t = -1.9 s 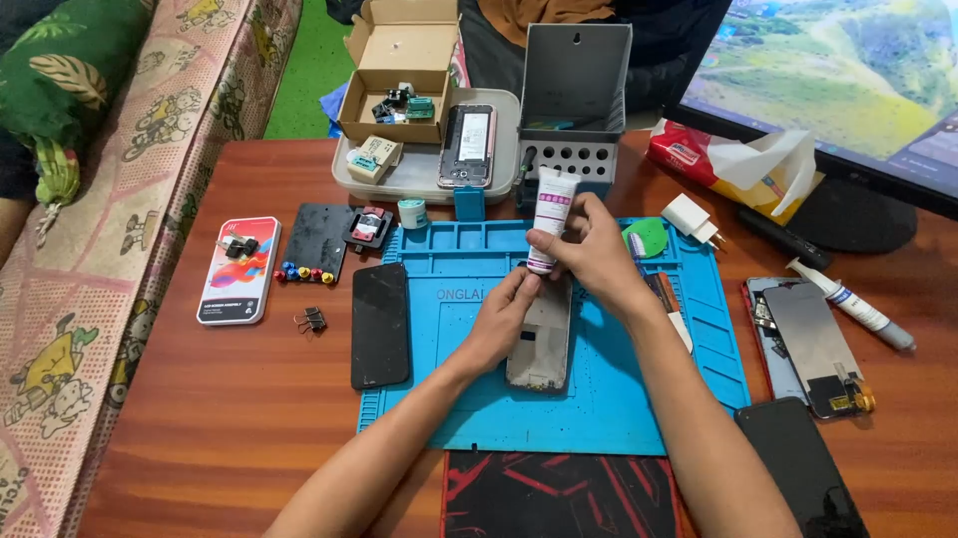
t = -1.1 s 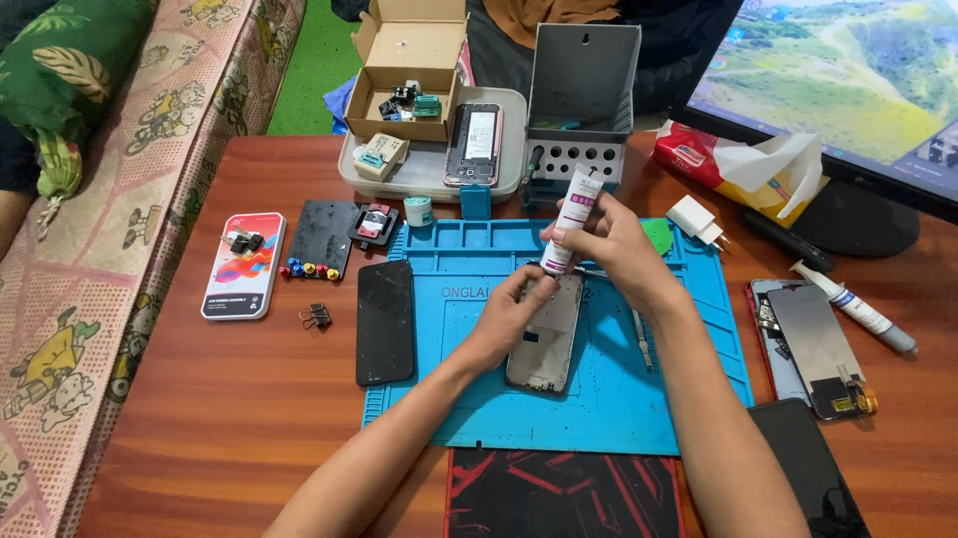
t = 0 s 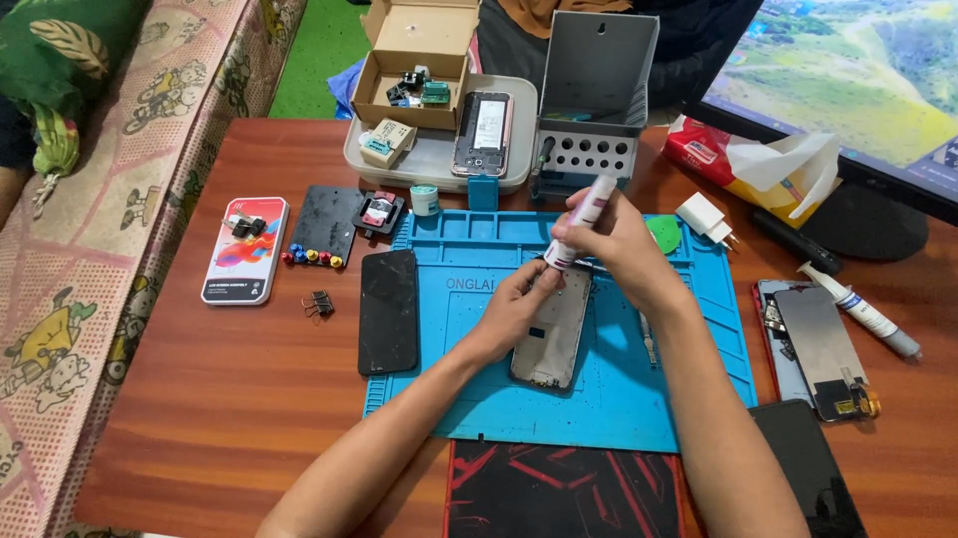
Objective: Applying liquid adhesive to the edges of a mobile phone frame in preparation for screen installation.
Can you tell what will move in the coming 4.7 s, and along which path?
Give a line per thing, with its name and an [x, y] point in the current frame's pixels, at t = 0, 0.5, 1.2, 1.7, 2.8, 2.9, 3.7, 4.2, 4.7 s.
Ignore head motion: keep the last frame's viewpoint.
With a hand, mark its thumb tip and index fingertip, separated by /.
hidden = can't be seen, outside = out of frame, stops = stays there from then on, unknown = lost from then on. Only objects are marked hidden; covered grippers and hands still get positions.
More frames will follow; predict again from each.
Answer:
white and purple glue tube: [582, 221] [584, 223] [591, 211] [612, 197] [688, 197] [697, 195] [673, 204] [576, 248] [644, 206]
bare grey phone frame: [552, 327] [552, 327] [552, 327] [552, 327] [601, 251] [602, 237] [563, 210] [482, 221] [529, 295]
small black glue cap: hidden hidden hidden [541, 259] [494, 262] [483, 259] hidden hidden hidden
left hand: [555, 268]/[565, 284] [543, 264]/[564, 285] [552, 265]/[565, 280] [539, 257]/[553, 298] [495, 268]/[491, 265] [480, 269]/[477, 263] [566, 281]/[532, 207] [482, 200]/[508, 181] [480, 227]/[559, 258]
right hand: [557, 236]/[566, 203] [555, 242]/[563, 204] [565, 250]/[571, 199] [585, 231]/[594, 180] [641, 193]/[656, 182] [653, 184]/[667, 176] [629, 195]/[639, 186] [533, 261]/[548, 248] [644, 163]/[617, 186]

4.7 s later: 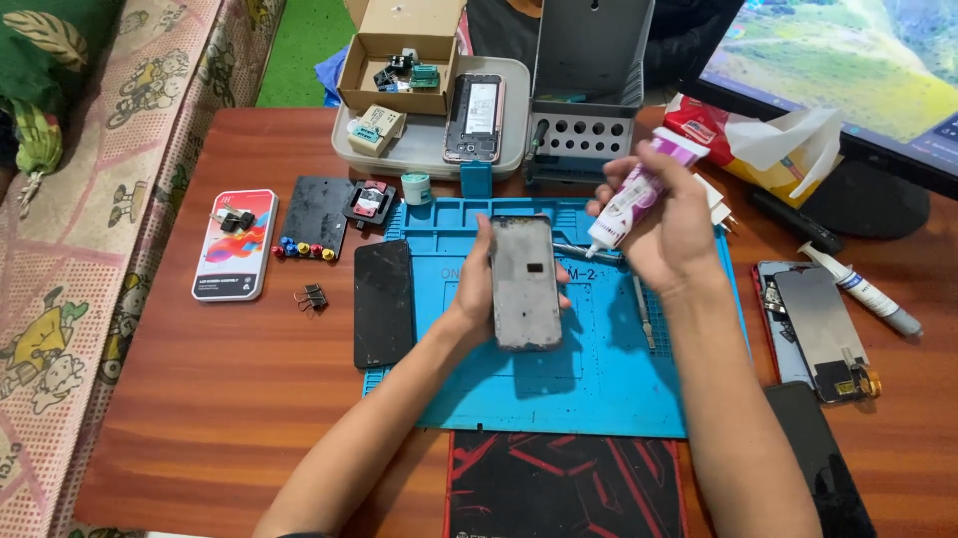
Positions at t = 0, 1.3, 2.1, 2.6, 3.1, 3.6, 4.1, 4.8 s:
white and purple glue tube: [641, 188] [588, 242] [596, 234] [590, 223] stops
bare grey phone frame: [525, 282] [530, 284] [538, 268] stops
left hand: [473, 215]/[555, 244] [503, 232]/[558, 234] [510, 211]/[551, 224] stops
right hand: [640, 144]/[612, 168] [583, 231]/[559, 220] [594, 229]/[583, 211] [593, 208]/[560, 208] [578, 205]/[555, 215] [583, 206]/[560, 207] [579, 217]/[567, 200] [582, 217]/[568, 199]

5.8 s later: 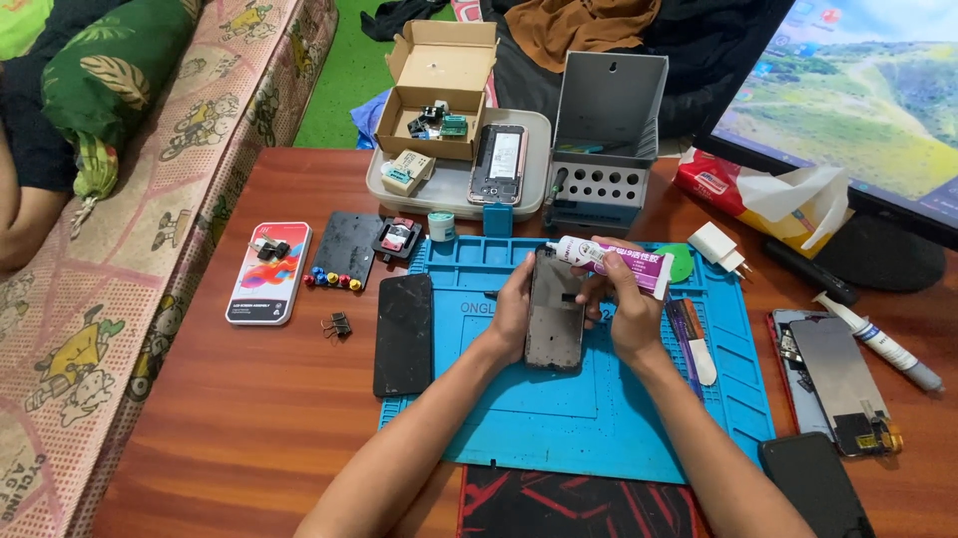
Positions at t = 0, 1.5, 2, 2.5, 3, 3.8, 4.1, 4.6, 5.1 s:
right hand: [614, 256]/[597, 240] [613, 256]/[595, 242] [611, 256]/[593, 240] [614, 256]/[589, 248] [611, 251]/[576, 259] [607, 247]/[575, 260] [607, 247]/[575, 259] [606, 253]/[586, 248] [606, 254]/[588, 247]

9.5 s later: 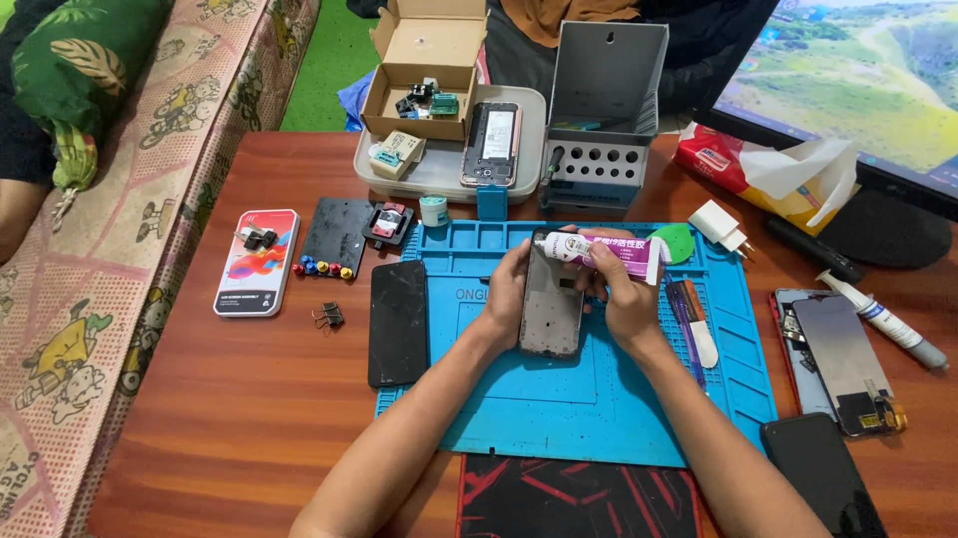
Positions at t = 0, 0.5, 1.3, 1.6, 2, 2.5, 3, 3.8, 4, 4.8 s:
right hand: [598, 244]/[581, 233] [595, 246]/[579, 234] [597, 246]/[579, 236] [598, 240]/[575, 248] [599, 244]/[581, 235] [598, 243]/[581, 235] [598, 246]/[581, 236] [599, 239]/[575, 250] [599, 239]/[574, 255] [601, 245]/[580, 238]

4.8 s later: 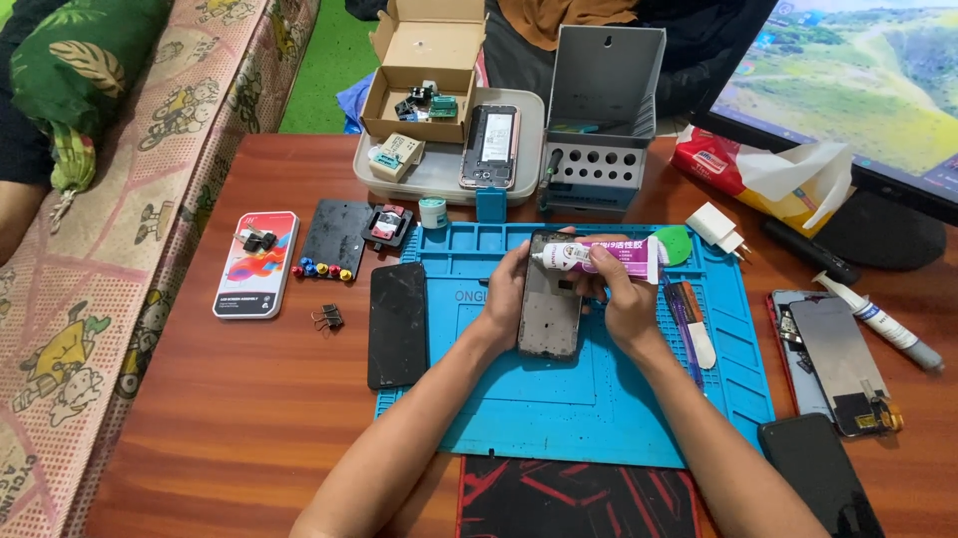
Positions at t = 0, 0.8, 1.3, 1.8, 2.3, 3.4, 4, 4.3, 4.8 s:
right hand: [599, 247]/[578, 239] [597, 249]/[577, 246] [594, 249]/[575, 257] [595, 250]/[574, 247] [594, 251]/[573, 251] [590, 253]/[572, 254] [587, 252]/[572, 266] [586, 253]/[567, 265] [585, 254]/[566, 258]

